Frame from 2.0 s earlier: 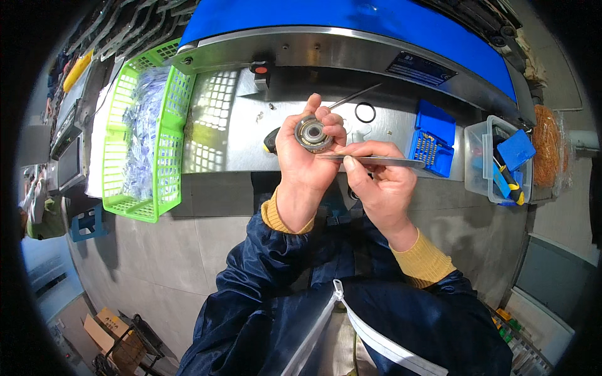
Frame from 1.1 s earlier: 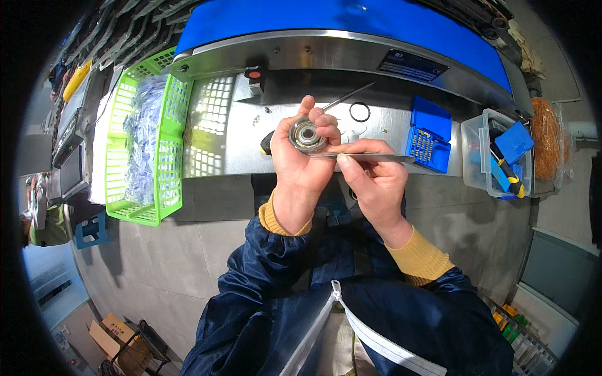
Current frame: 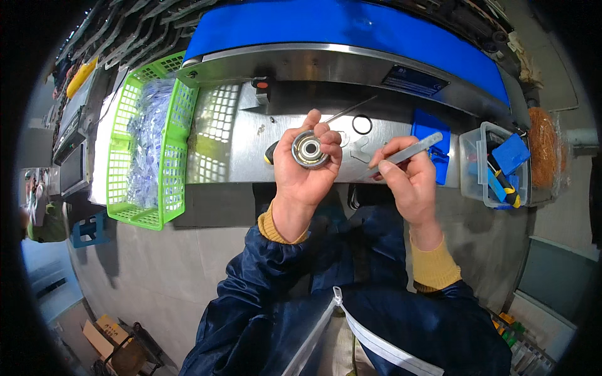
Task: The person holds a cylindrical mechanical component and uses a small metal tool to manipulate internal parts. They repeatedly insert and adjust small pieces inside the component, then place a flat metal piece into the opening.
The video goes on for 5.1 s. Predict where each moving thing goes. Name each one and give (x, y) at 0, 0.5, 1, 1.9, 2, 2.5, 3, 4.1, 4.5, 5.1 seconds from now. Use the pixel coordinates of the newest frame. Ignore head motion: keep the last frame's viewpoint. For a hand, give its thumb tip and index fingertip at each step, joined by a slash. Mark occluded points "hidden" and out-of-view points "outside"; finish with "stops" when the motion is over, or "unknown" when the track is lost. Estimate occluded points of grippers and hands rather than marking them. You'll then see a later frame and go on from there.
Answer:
cylindrical metal wheel with bearing: (310, 149) (266, 164) (292, 165) (325, 166) (328, 168) (334, 171) (340, 175) (343, 171) (343, 164) (337, 159)
metal tweezers: (403, 155) (342, 156) (364, 123) (348, 116) stops
left hand: (303, 127)/(312, 112) (258, 146)/(263, 132) (282, 143)/(297, 126) (321, 140)/(344, 130) (323, 140)/(346, 133) (332, 145)/(351, 139) (330, 135)/(355, 137) (295, 126)/(365, 123) (299, 127)/(357, 112) (300, 127)/(345, 104)
right hand: (380, 162)/(381, 150) (355, 170)/(352, 154) (376, 136)/(377, 123) (344, 184)/(323, 148) (344, 184)/(323, 150) (353, 185)/(332, 157) (354, 188)/(331, 160) (355, 188)/(327, 155) (355, 179)/(336, 146) (342, 176)/(339, 139)

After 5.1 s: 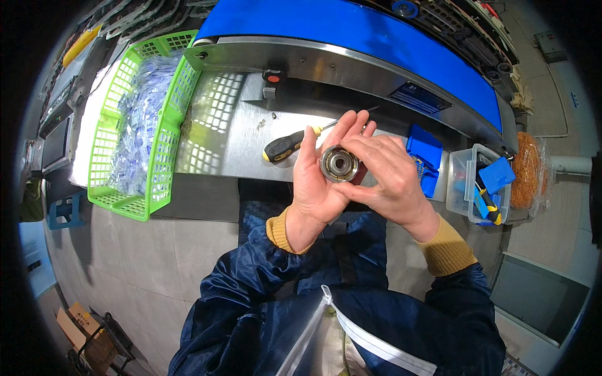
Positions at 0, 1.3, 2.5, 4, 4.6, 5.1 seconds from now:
cylindrical metal wheel with bearing: (340, 164) (330, 155) (335, 156) (324, 152) (327, 154) (328, 156)
metal tweezers: (357, 124) (357, 124) (357, 124) (379, 174) (377, 171) (387, 187)
left hand: (305, 127)/(353, 111) (318, 126)/(329, 137) (322, 124)/(334, 136) (314, 124)/(321, 131) (316, 124)/(324, 133) (311, 123)/(326, 136)
right hand: (343, 181)/(347, 145) (356, 172)/(370, 146) (366, 171)/(379, 163) (370, 177)/(367, 167) (368, 174)/(364, 163) (363, 190)/(368, 175)

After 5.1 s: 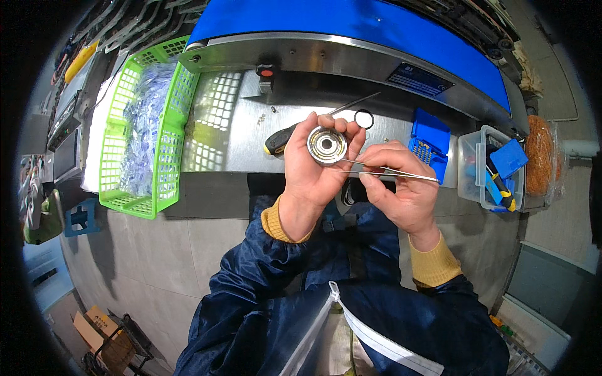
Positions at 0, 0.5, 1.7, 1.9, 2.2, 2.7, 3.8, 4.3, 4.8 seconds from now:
cylindrical metal wheel with bearing: (327, 145) (328, 145) (320, 136) (320, 135) (321, 136) (320, 135) (308, 135) (312, 135) (314, 135)
metal tweezers: (388, 172) (378, 172) (376, 186) (373, 185) (371, 184) (370, 185) (395, 162) (365, 186) (363, 184)
tiny brass type piece: hidden hidden hidden hidden hidden (330, 155) (352, 145) (386, 139) (386, 139)
left hand: (308, 113)/(322, 124) (312, 112)/(326, 125) (302, 108)/(313, 118) (302, 108)/(312, 118) (304, 108)/(313, 117) (302, 108)/(313, 119) (289, 111)/(297, 119) (293, 110)/(303, 118) (296, 110)/(304, 118)
right hand: (362, 177)/(366, 161) (357, 177)/(358, 160) (354, 177)/(362, 169) (348, 177)/(360, 167) (345, 174)/(356, 164) (347, 176)/(356, 166) (377, 155)/(380, 149) (344, 173)/(350, 168) (341, 171)/(347, 167)

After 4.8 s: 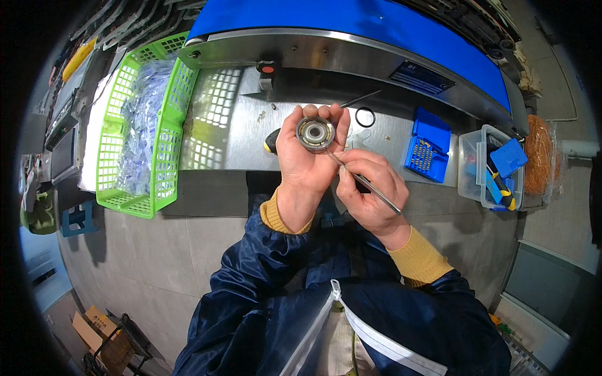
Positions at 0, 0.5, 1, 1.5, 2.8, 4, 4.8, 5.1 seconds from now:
cylindrical metal wheel with bearing: (315, 133) (315, 133) (316, 134) (317, 134) (329, 146) stops
metal tweezers: (366, 182) (364, 184) (363, 184) (362, 183) (458, 155) (437, 146) stops
left hand: (297, 107)/(305, 115) (299, 108)/(307, 115) (297, 107)/(307, 116) (300, 108)/(308, 116) (319, 116)/(325, 123) stops
right hand: (344, 169)/(350, 165) (340, 170)/(347, 167) (340, 170)/(347, 166) (340, 170)/(347, 165) (445, 156)/(444, 152) (427, 149)/(425, 144) (429, 148)/(428, 142) (431, 147)/(430, 142)

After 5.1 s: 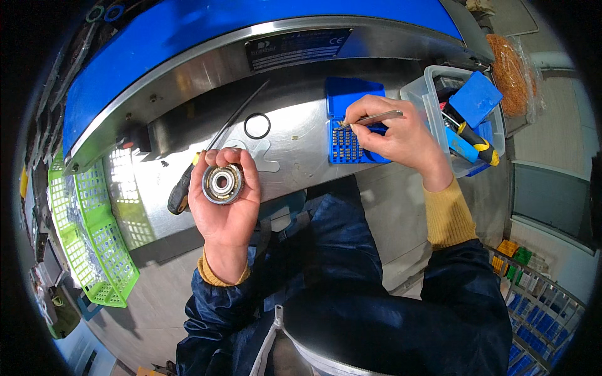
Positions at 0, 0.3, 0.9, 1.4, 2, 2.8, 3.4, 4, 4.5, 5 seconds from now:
metal tweezers: (371, 119) (368, 116) (386, 110) (402, 167) (400, 171) (399, 150) (394, 147) (397, 147) (395, 150) (391, 146)
tiny brass type piece: (340, 125) (313, 139) stops
left hand: (199, 155)/(205, 165) (197, 157)/(201, 166) (194, 157)/(198, 166) (202, 158)/(207, 167) (213, 158)/(215, 167) (213, 158)/(217, 167) (214, 156)/(216, 167) (215, 155)/(219, 165) stops
right hand: (355, 127)/(353, 121) (353, 127)/(347, 121) (363, 121)/(361, 113) (382, 165)/(382, 158) (380, 166)/(382, 161) (380, 151)/(384, 135) (379, 152)/(382, 140) (380, 149)/(381, 141) (372, 151)/(371, 142) (368, 148)/(370, 139)

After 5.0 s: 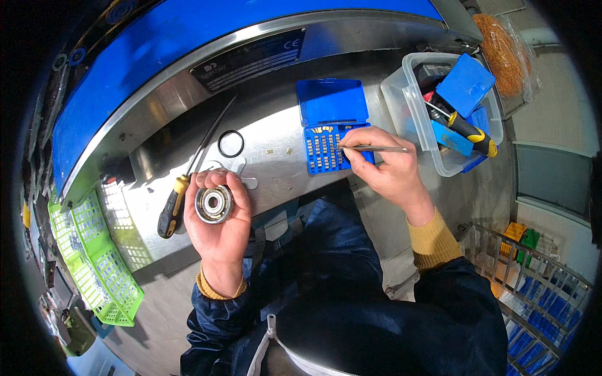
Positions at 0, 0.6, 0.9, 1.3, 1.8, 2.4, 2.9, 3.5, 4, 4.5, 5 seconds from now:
cylindrical metal wheel with bearing: (214, 203) (214, 203) (214, 203) (205, 204) stops
metal tweezers: (373, 149) (380, 141) (371, 138) (271, 216) (268, 233) (259, 237) (254, 243) (265, 238) (268, 223) stops
tiny brass type piece: (339, 147) (337, 145) (318, 157) (226, 237) (218, 236) (210, 228) (207, 229) (209, 228) (217, 225) stops
left hand: (193, 177)/(195, 186) (193, 178)/(196, 187) (193, 179)/(197, 188) (180, 182)/(186, 192) (175, 185)/(179, 195) stops
right hand: (349, 152)/(350, 143) (356, 145)/(355, 137) (351, 143)/(347, 134) (255, 225)/(252, 212) (247, 237)/(241, 228) (232, 233)/(229, 227) (228, 237)/(225, 231) (242, 235)/(237, 231) (244, 226)/(239, 220) stops

